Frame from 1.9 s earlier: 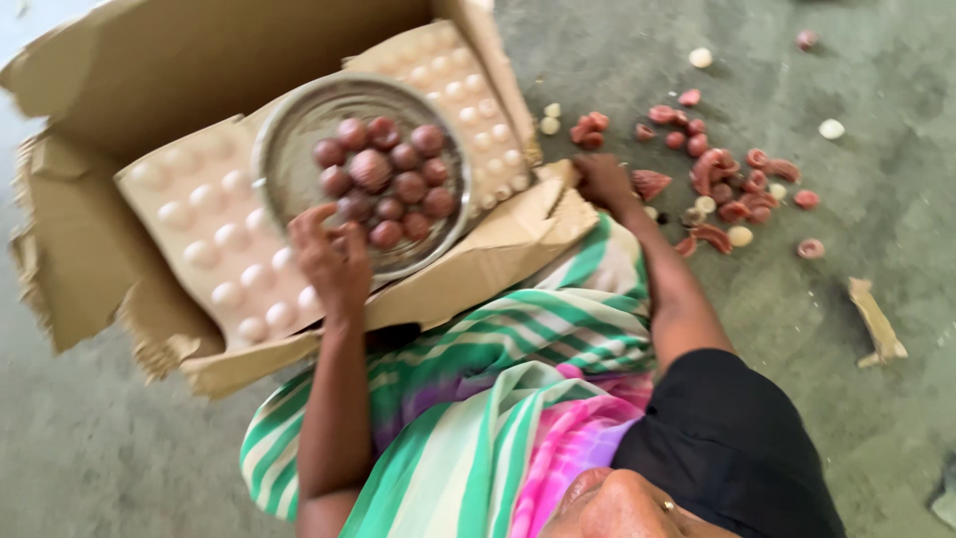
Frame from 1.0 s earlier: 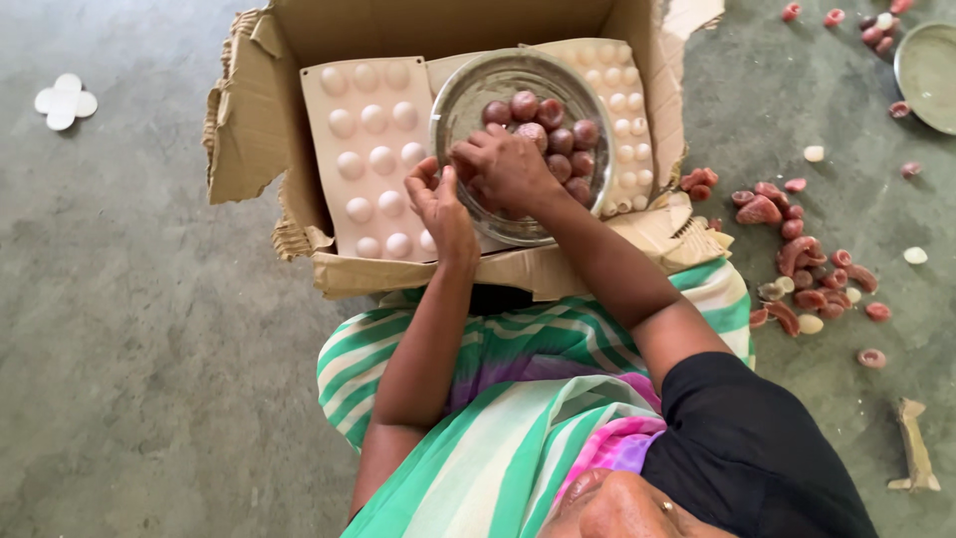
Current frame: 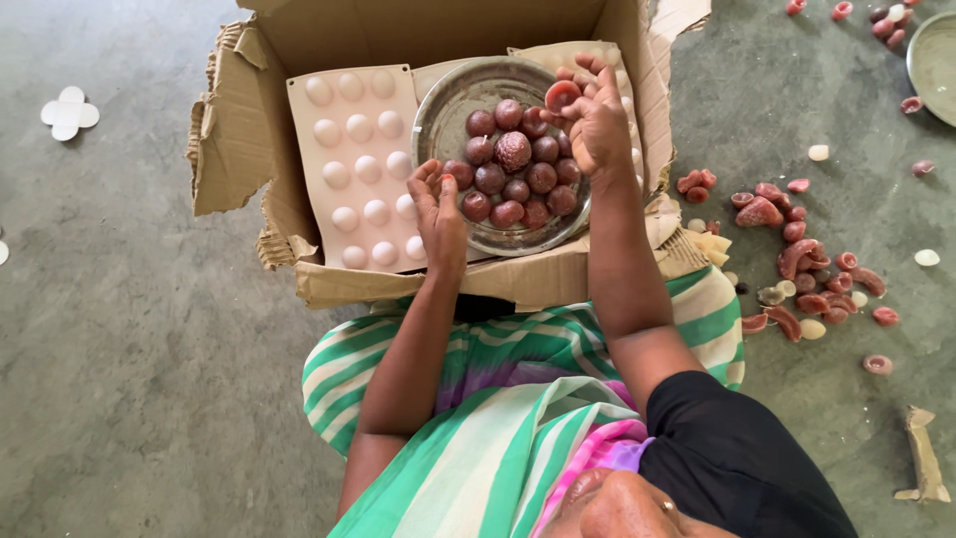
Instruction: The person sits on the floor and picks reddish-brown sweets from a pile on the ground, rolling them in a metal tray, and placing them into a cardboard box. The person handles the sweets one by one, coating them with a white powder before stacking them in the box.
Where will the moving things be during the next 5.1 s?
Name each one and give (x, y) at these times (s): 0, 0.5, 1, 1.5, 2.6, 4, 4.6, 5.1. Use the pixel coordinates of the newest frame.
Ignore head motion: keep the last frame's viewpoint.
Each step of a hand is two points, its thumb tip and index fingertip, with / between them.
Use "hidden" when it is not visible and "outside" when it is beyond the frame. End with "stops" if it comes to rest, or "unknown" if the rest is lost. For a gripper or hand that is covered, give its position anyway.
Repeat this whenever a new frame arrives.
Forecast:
left hand: (447, 178)/(437, 161) (448, 181)/(440, 166) (446, 179)/(439, 164) (446, 179)/(438, 164) (458, 190)/(440, 166) (429, 188)/(415, 169) (426, 186)/(414, 174) (428, 190)/(419, 176)
right hand: (572, 100)/(578, 58) (560, 104)/(573, 85) (571, 111)/(559, 92) (575, 109)/(562, 94) (736, 301)/(766, 286) (684, 274)/(692, 256) (763, 289)/(780, 280) (792, 271)/(812, 267)

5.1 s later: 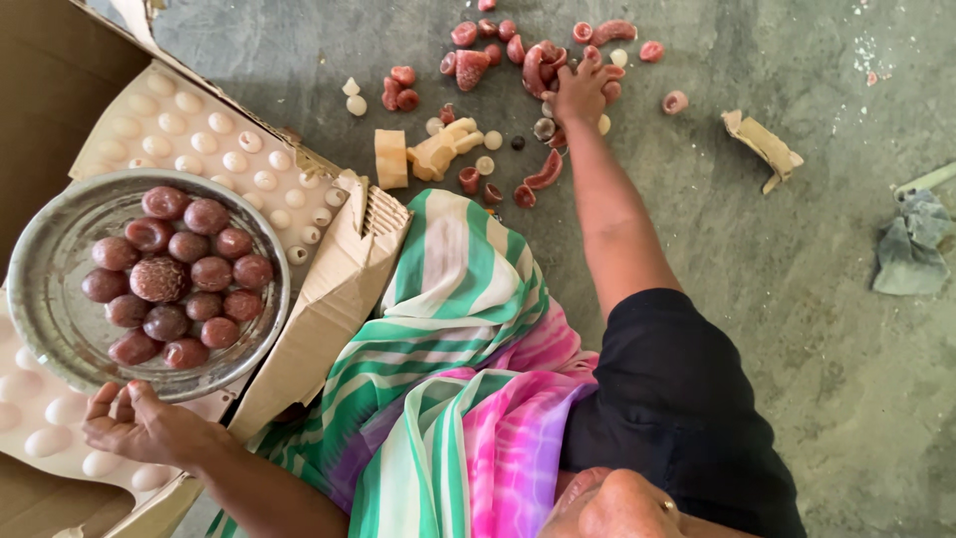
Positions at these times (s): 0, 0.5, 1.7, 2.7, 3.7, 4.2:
round reddish-brown sweet: hidden hidden hidden outside (3, 370) (1, 362)
crescent-shaped reddish sweet: (533, 70) (533, 70) (509, 73) (370, 195) stops
left hand: (141, 388)/(111, 393) (140, 380)/(115, 386) (147, 380)/(123, 385) (68, 404)/(69, 392) (65, 403)/(55, 408) (69, 400)/(61, 403)
right hand: (549, 93)/(560, 75) (536, 119)/(533, 111) (534, 115)/(524, 95) (14, 351)/outside (48, 353)/outside (56, 357)/outside

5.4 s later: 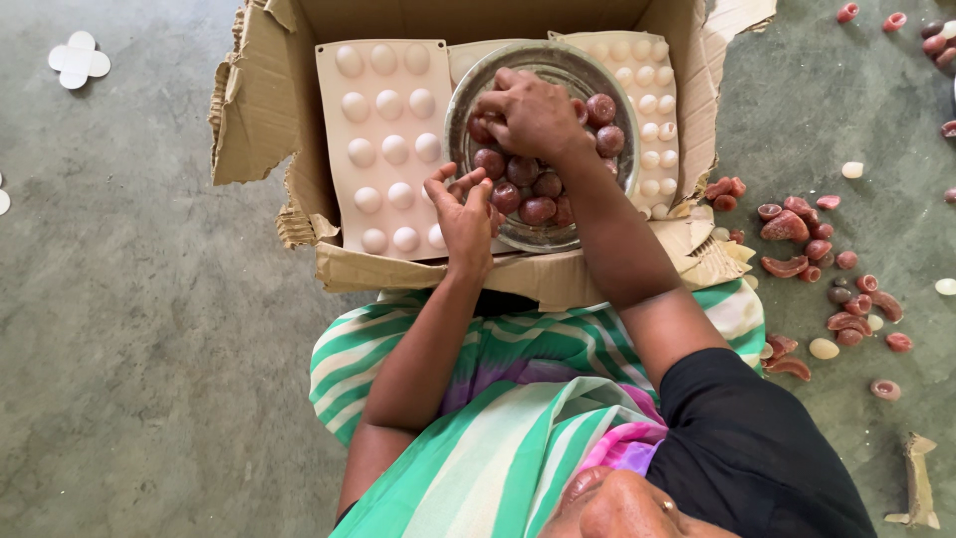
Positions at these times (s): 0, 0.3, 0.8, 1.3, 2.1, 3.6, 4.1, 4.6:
round dark reddish-brown sweet: hidden hidden hidden (545, 49) (499, 82) (489, 98) stops
right hand: (486, 124)/(481, 110) (487, 129)/(480, 121) (537, 91)/(523, 85) (521, 59)/(528, 40) (503, 87)/(489, 76) (499, 91)/(492, 93) (512, 72)/(504, 53) (543, 78)/(510, 52)

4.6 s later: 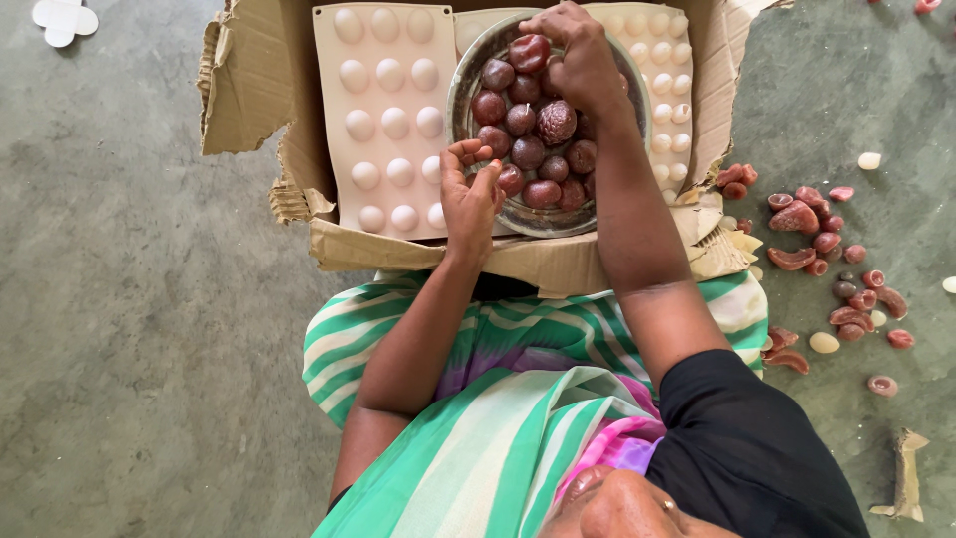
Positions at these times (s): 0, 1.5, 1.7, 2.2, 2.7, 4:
left hand: (496, 163)/(480, 147) (492, 161)/(478, 145) (491, 161)/(477, 145) (492, 162)/(479, 148) (491, 162)/(477, 146) (469, 159)/(464, 137)
right hand: (558, 55)/(525, 25) (514, 61)/(519, 23) (517, 64)/(517, 16) (538, 63)/(518, 14) (528, 50)/(531, 30) (564, 37)/(583, 25)

